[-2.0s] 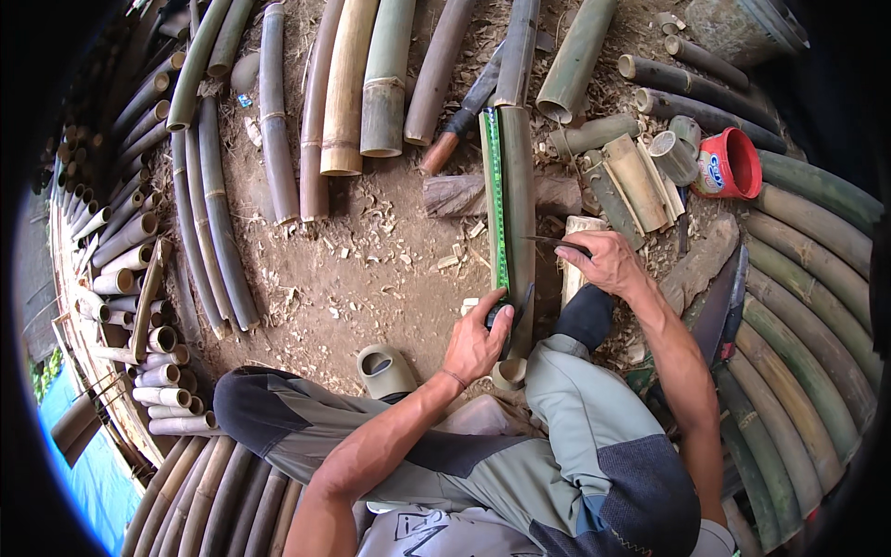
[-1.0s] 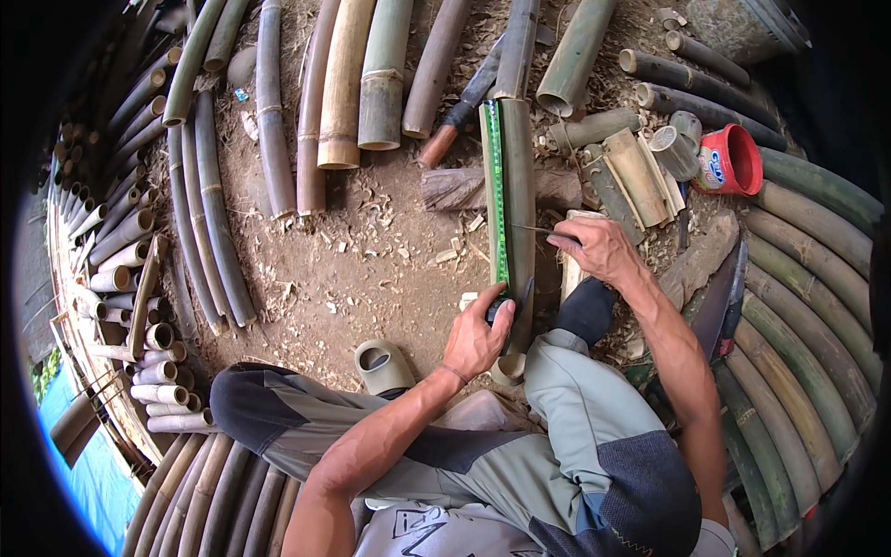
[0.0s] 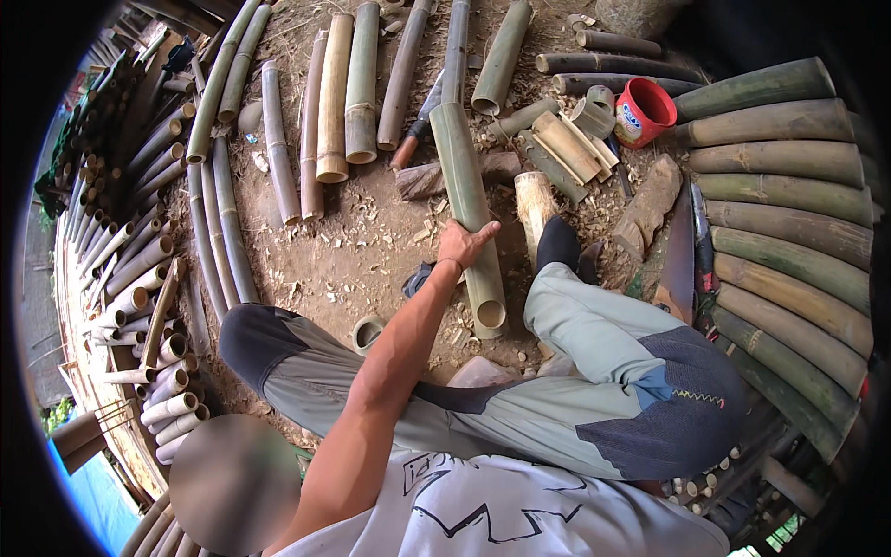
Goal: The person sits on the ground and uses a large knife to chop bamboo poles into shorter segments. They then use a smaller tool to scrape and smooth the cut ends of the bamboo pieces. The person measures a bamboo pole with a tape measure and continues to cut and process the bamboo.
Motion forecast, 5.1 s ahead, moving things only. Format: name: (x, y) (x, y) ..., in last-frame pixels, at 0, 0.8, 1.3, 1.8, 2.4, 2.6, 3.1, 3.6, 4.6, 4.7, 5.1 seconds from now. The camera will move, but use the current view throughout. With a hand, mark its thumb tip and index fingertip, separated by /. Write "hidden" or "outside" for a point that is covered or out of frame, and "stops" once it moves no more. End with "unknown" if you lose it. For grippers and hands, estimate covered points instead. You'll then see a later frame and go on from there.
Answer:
thick green bamboo segment: (469, 216) (462, 182) stops
machete with wooden handle: (420, 125) (420, 125) (416, 96) (535, 130) (503, 170) (502, 186) stops
reddish-brown bamboo segment: (310, 125) (310, 125) (310, 125) (311, 103) (281, 116) (276, 115) (276, 115) (276, 115) (250, 127) (250, 126) (206, 114)
grey-purple bamboo segment: (276, 142) (276, 142) (276, 142) (276, 142) (276, 142) (271, 136) (278, 144) (296, 143) (281, 153) stops
frayed wooden club: (535, 212) (534, 230) (518, 223) stops
left hand: (494, 229)/(455, 222) (429, 172)/(403, 182) (405, 130)/(406, 145) (335, 193)/(312, 184) (323, 181)/(318, 185) (327, 190)/(305, 188) (297, 200)/(311, 202) (312, 213)/(307, 216) (337, 214)/(346, 230) (337, 215)/(344, 233) (313, 218)/(317, 229)
right hand: (607, 317)/(623, 292) (548, 246)/(553, 211) (444, 128)/(433, 142) (541, 179)/(555, 159) (515, 211)/(524, 184) (529, 219)/(536, 191) (540, 220)/(545, 193) (537, 215)/(541, 191) stops

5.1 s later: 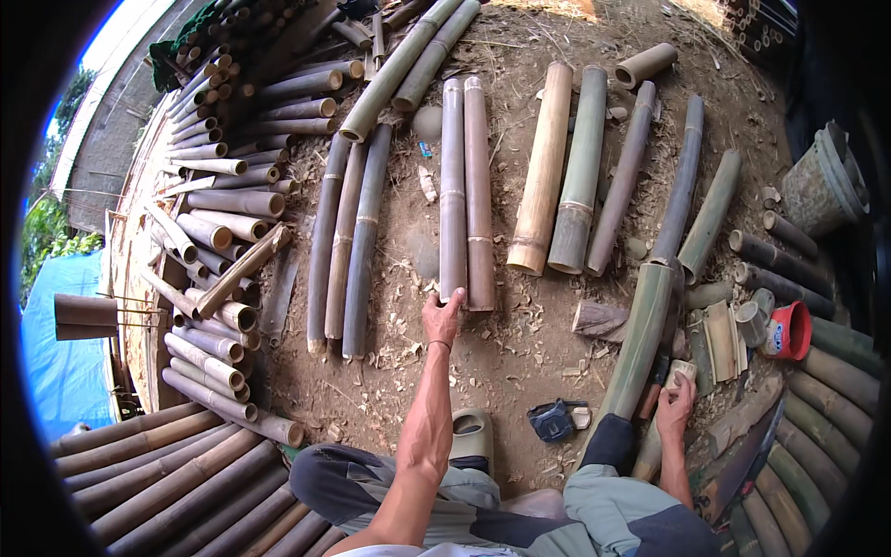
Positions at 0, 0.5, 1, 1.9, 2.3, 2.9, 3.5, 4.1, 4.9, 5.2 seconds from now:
reddish-brown bamboo segment: (477, 192) (477, 192) (477, 192) (448, 301) (440, 322) (391, 337) (446, 321) (564, 400) (702, 324) (651, 299)
grey-purple bamboo segment: (452, 189) (529, 296) (546, 224) (493, 266) (493, 273) (483, 202) (470, 220) stops
left hand: (462, 294)/(457, 300) (499, 324)/(515, 265) (553, 251)/(506, 229) (462, 359)/(493, 359) (455, 351)/(493, 346) (389, 213)/(460, 217) (529, 399)/(510, 364) (530, 222)/(470, 191) (562, 220)/(612, 199) (570, 226)/(595, 229)
right hand: (662, 390)/(675, 370) (655, 382)/(616, 369) (526, 387)/(538, 350) (531, 365)/(515, 354) (525, 375)/(511, 358) (516, 223)/(485, 260) (496, 367)/(500, 328) (588, 418)/(607, 365) (601, 465)/(592, 401) (565, 474)/(555, 424)

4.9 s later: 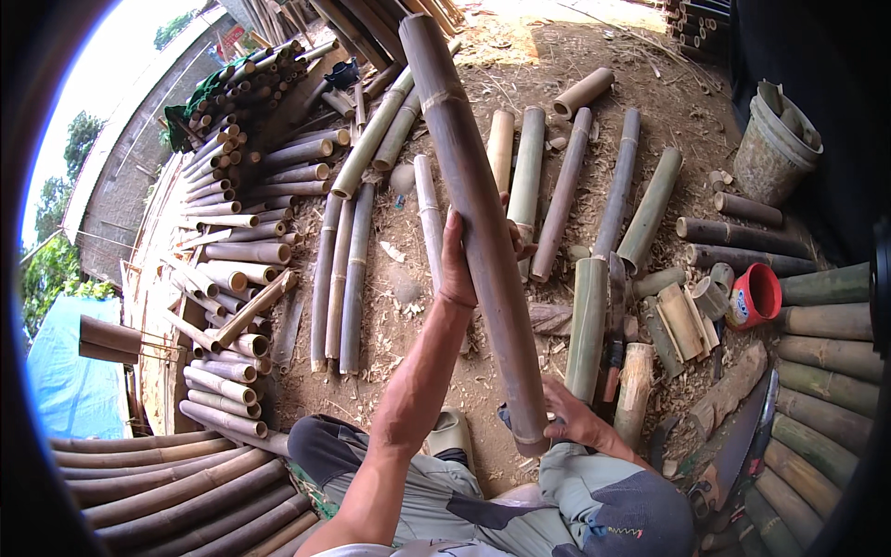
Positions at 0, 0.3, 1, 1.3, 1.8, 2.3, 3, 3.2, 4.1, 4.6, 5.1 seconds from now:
machete with wooden handle: (615, 348) (615, 348) (616, 326) (636, 325) (695, 326) (674, 390) (697, 380) (680, 382) (524, 271) (477, 229) (542, 332)
reddish-brown bamboo segment: (482, 230) (498, 249) (496, 222) (489, 302) (545, 316) (546, 319) (446, 300) (445, 300) (491, 226) stops
frayed wooden club: (633, 393) (633, 393) (633, 393) (633, 393) (633, 393) (633, 393) (633, 393) (633, 393) (628, 398) (631, 383) (661, 395)
left hand: (452, 217)/(508, 202) (482, 228)/(513, 231) (524, 289)/(494, 264) (502, 336)/(467, 289) (529, 376)/(494, 314) (534, 382)/(501, 322) (405, 266)/(414, 269) (411, 257)/(424, 265) (546, 302)/(539, 304) (507, 259)/(503, 257) (518, 338)/(490, 328)
right hand: (552, 431)/(543, 379) (522, 445)/(514, 405) (601, 360)/(628, 338) (630, 372)/(643, 360) (678, 368)/(675, 355) (688, 403)/(694, 395) (706, 409)/(707, 412) (691, 421)/(690, 423) (619, 411)/(651, 387) (609, 449)/(647, 438) (637, 446)/(665, 420)

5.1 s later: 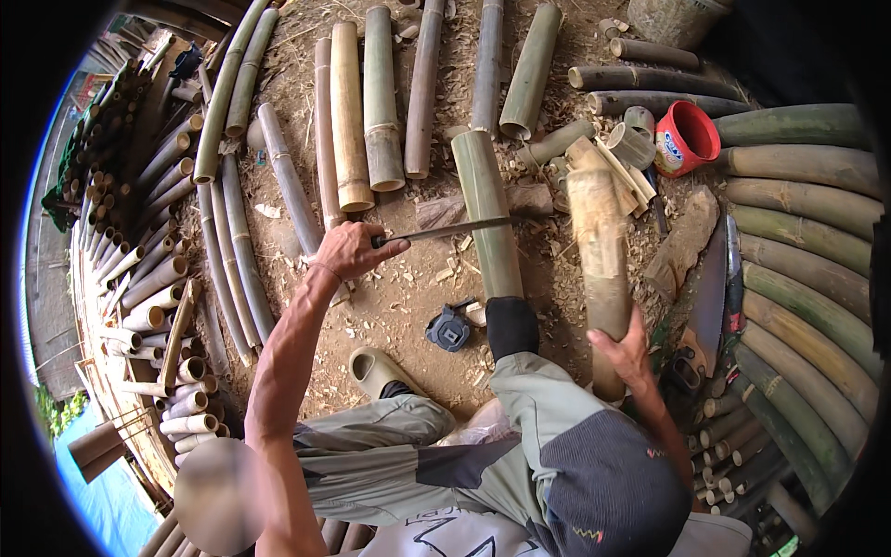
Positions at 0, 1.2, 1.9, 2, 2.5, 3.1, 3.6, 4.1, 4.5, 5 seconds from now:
machete with wooden handle: (432, 233) (432, 235) (436, 232) (430, 205) (442, 290) (436, 290) (434, 291) (436, 287) (437, 284) (438, 274)
frayed wooden club: (603, 265) (648, 106) (571, 141) (629, 125) (616, 171) (570, 182) (498, 213) (473, 272) (509, 380) (551, 266)
left hand: (406, 249)/(376, 249) (410, 247)/(375, 258) (410, 234)/(371, 235) (410, 216)/(371, 211) (410, 307)/(402, 296) (405, 307)/(397, 298) (406, 306)/(396, 296) (404, 302)/(394, 296) (405, 289)/(396, 288) (407, 286)/(397, 284)
right hand: (592, 333)/(618, 292) (567, 151)/(603, 91) (553, 215)/(585, 147) (586, 186)/(622, 128) (605, 256)/(624, 192) (580, 271)/(594, 196) (564, 292)/(564, 206) (556, 313)/(546, 238) (553, 334)/(525, 314) (576, 297)/(551, 260)

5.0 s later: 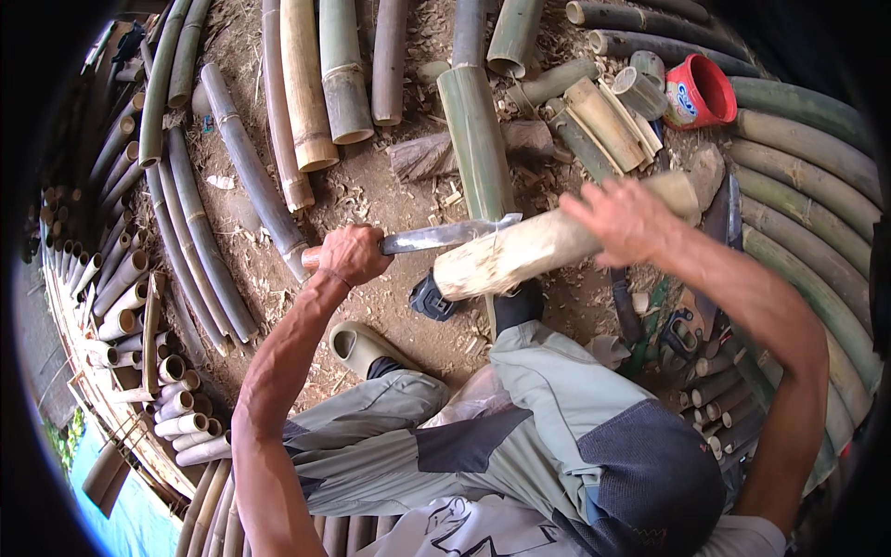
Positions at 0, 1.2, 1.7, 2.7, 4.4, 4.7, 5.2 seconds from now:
machete with wooden handle: (422, 240) (422, 231) (419, 189) (422, 258) (313, 76) stops
frayed wooden club: (557, 240) (528, 374) (639, 170) (576, 96) (561, 210) stops
small curved carving knife: (624, 306) (624, 306) (624, 306) (624, 306) (523, 202) (508, 197) (509, 204)
left hand: (387, 256)/(376, 253) (403, 246)/(374, 229) (394, 201)/(349, 212) (383, 266)/(379, 236) (523, 244)/(577, 259) (511, 235)/(552, 229) (526, 241)/(520, 264)
right hand: (583, 276)/(560, 235) (588, 364)/(575, 306) (643, 280)/(660, 187) (581, 187)/(614, 95) (573, 258)/(559, 227) (558, 248)/(549, 227) (527, 283)/(528, 247)

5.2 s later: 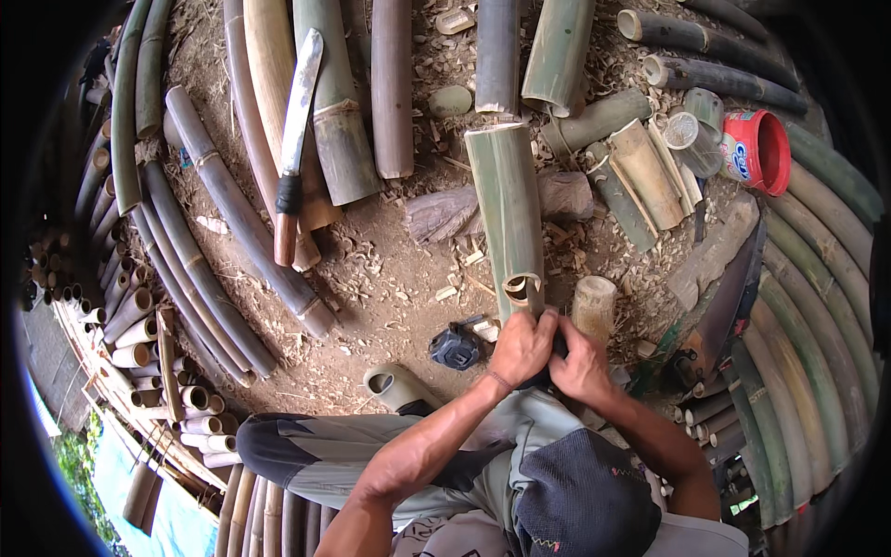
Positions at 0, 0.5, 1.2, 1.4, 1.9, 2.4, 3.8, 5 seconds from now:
small curved carving knife: (543, 317) (530, 310) (547, 338) (515, 352) (534, 335) (573, 342) (545, 349) (519, 326)
left hand: (552, 314)/(543, 327) (527, 287)/(552, 295) (569, 403)/(562, 347) (506, 397)/(494, 364) (476, 311)/(466, 304) (511, 315)/(505, 317) (509, 374)/(504, 362) (455, 322)/(451, 314)
right hand: (549, 351)/(552, 313) (557, 313)/(552, 299) (548, 329)/(556, 329) (513, 336)/(511, 352) (536, 287)/(519, 290) (545, 289)/(531, 297) (533, 322)/(516, 338) (512, 293)/(497, 294)

